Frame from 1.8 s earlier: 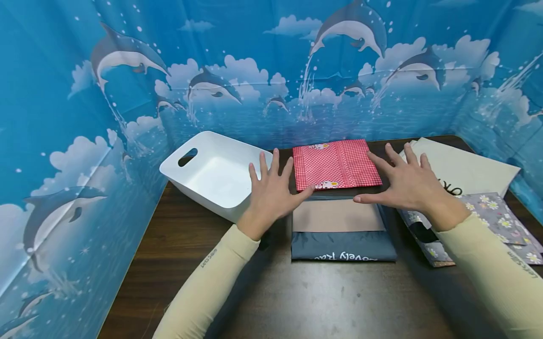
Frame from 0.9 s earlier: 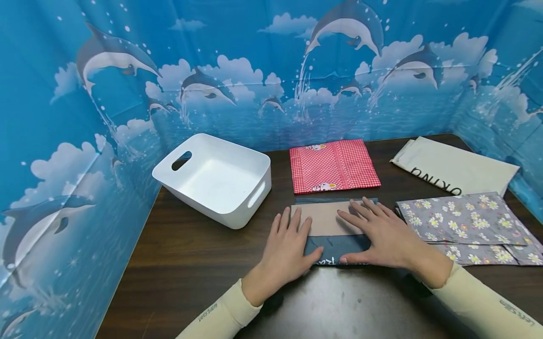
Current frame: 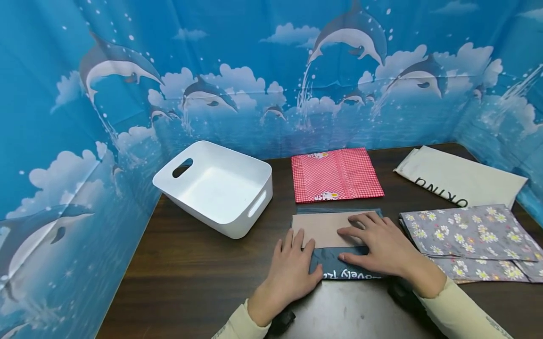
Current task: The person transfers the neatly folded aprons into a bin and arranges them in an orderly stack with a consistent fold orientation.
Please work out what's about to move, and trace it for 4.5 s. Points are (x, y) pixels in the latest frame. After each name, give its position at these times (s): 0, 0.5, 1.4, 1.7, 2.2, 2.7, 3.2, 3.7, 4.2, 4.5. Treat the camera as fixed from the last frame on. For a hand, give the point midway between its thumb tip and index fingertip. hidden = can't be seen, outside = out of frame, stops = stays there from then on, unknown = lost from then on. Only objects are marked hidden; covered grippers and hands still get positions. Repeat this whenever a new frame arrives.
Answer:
left hand: (312, 255) (313, 257) (314, 261) (315, 261) (315, 262) (314, 261) (311, 262) (308, 260) (303, 260) (314, 271)
right hand: (332, 245) (338, 244) (337, 249) (337, 250) (336, 250) (336, 250) (339, 251) (345, 249) (347, 247) (350, 244)

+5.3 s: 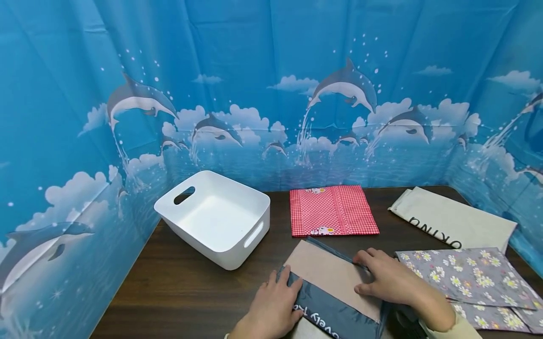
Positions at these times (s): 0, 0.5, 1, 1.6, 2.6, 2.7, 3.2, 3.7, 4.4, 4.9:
dark blue folded apron with beige panel: (333, 286) (332, 286) (330, 287) (329, 288) (324, 283) stops
left hand: (298, 297) (285, 277) (291, 288) (286, 293) (289, 275) (289, 276) (288, 277) (290, 275) (290, 275) (291, 269)
right hand: (345, 277) (343, 277) (342, 282) (340, 278) (338, 280) (338, 281) (330, 285) (331, 286) (330, 291) (334, 292)

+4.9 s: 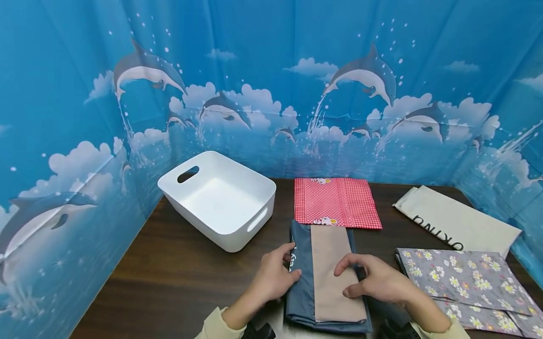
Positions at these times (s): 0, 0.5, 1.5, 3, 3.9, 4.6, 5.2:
dark blue folded apron with beige panel: (325, 271) (325, 264) (325, 239) (319, 228) (316, 225) (316, 226) (310, 219)
left hand: (293, 257) (293, 248) (292, 238) (283, 229) (284, 237) (284, 235) (278, 229)
right hand: (333, 283) (332, 273) (341, 239) (338, 242) (336, 244) (335, 243) (331, 239)

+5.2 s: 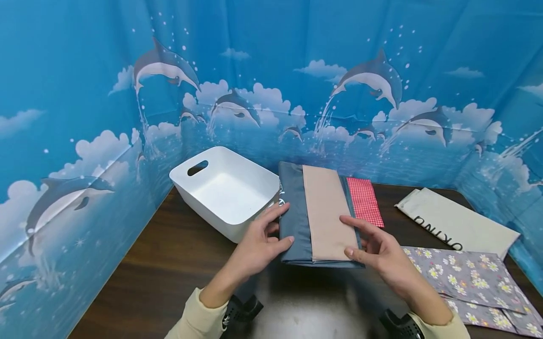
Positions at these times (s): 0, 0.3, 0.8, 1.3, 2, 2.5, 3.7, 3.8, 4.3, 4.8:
dark blue folded apron with beige panel: (316, 213) (306, 204) (281, 186) (258, 172) (238, 163) (236, 167) (226, 168) stops
left hand: (286, 221) (276, 213) (248, 196) (229, 187) (216, 184) (210, 184) (204, 183) (204, 183) (204, 184) (208, 185)
right hand: (335, 232) (325, 222) (301, 203) (282, 187) (264, 174) (259, 168) (250, 172) stops

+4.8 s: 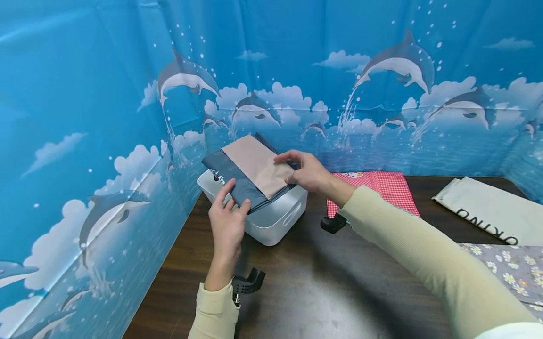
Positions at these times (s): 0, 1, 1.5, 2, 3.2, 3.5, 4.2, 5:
dark blue folded apron with beige panel: (249, 171) (247, 172) (244, 173) (256, 199) stops
red checkered folded apron: (379, 188) (379, 188) (379, 188) (379, 188) (379, 188) (379, 188) (372, 190) (364, 198)
left hand: (234, 189) (232, 191) (232, 190) (229, 193) (288, 205) (298, 208) (337, 252) (332, 257)
right hand: (274, 170) (273, 169) (272, 169) (274, 168) (332, 182) (341, 186) (348, 201) (349, 219)

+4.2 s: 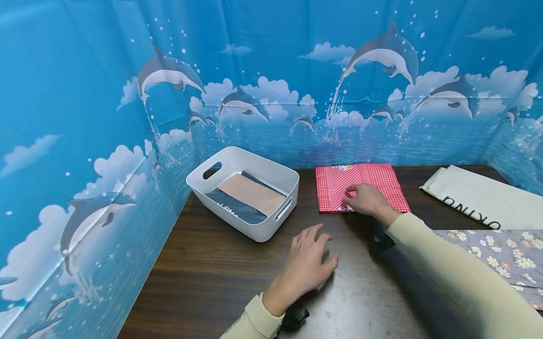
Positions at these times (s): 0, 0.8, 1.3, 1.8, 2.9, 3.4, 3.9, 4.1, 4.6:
red checkered folded apron: (360, 184) (351, 192) (348, 205) (346, 215) (343, 231) (346, 235) (346, 236) stops
left hand: (328, 245) (323, 251) (325, 252) (327, 254) (338, 268) (325, 256) (326, 259) (328, 265) (318, 246)
right hand: (338, 195) (339, 212) (340, 225) (346, 234) (354, 222) (352, 224) (352, 225) (352, 225) (358, 221)

